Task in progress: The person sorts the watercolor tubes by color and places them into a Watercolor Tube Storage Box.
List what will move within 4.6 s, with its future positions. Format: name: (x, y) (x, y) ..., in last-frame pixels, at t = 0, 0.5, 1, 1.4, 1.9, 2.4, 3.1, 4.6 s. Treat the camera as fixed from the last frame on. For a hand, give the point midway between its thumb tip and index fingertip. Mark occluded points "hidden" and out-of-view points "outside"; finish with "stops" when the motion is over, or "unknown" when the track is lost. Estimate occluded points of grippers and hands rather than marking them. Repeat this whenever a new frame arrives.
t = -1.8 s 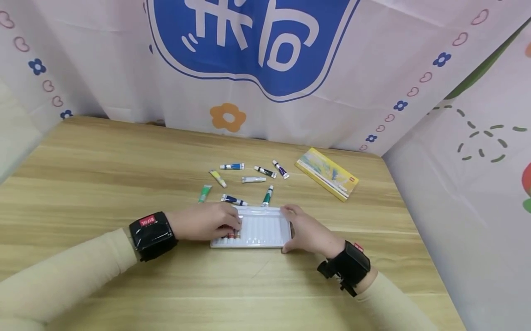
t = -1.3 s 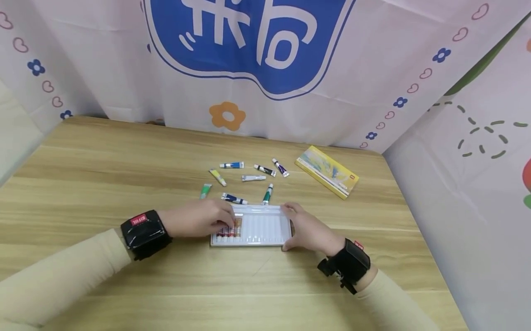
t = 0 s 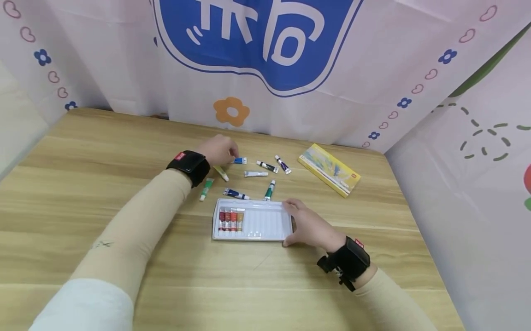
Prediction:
yellow paint tube: (222, 173) (222, 173) (220, 175) (217, 177) (213, 176) (219, 175) (250, 201) (247, 220)
left hand: (227, 160) (217, 168) (216, 170) (214, 169) (213, 168) (219, 165) (247, 191) (244, 213)

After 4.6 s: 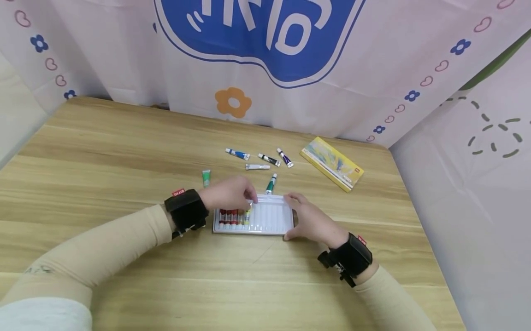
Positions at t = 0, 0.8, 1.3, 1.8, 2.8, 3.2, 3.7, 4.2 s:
left hand: (245, 207) (246, 213) (241, 225) (243, 223) (240, 213) (222, 180) (223, 157) (236, 157)

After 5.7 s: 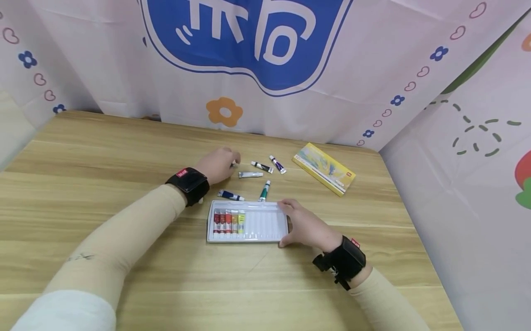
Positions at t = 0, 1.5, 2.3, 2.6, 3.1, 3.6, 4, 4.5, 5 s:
light blue paint tube: (234, 165) (249, 184) (250, 217) (248, 218) stops
left hand: (229, 166) (246, 178) (248, 207) (247, 207) (246, 209) (245, 218) (245, 225) stops

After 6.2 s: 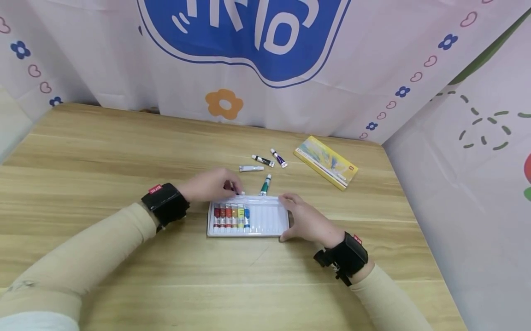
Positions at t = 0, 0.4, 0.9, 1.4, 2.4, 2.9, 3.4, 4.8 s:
dark blue paint tube: (234, 190) (235, 191) (238, 187) (240, 184) (241, 184) (232, 184) (248, 184) (253, 216)
left hand: (231, 196) (231, 191) (235, 190) (237, 185) (236, 176) (233, 179) (247, 175) (251, 211)

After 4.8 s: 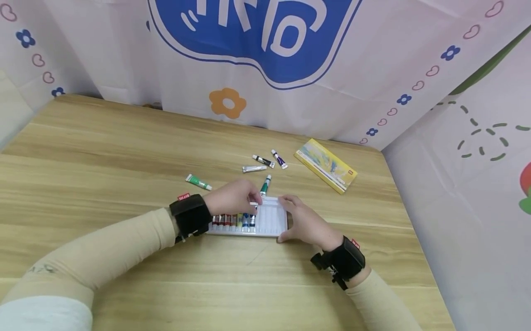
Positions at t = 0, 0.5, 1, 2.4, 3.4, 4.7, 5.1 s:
left hand: (251, 211) (253, 214) (252, 220) (248, 222) (268, 176) (279, 155) (261, 152)

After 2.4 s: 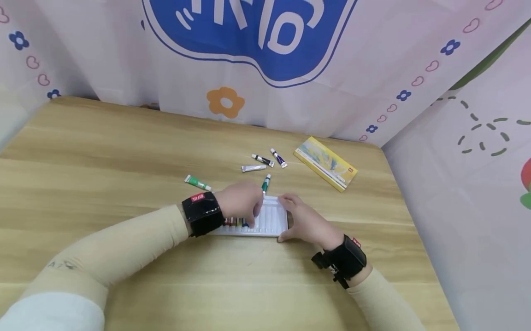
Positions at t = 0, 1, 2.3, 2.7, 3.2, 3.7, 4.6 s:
purple paint tube: (279, 158) (282, 162) (284, 151) (270, 162) (249, 179) (257, 204) (256, 219)
left hand: (248, 222) (267, 175) (278, 154) (259, 152) (250, 167) (256, 193) (252, 209)

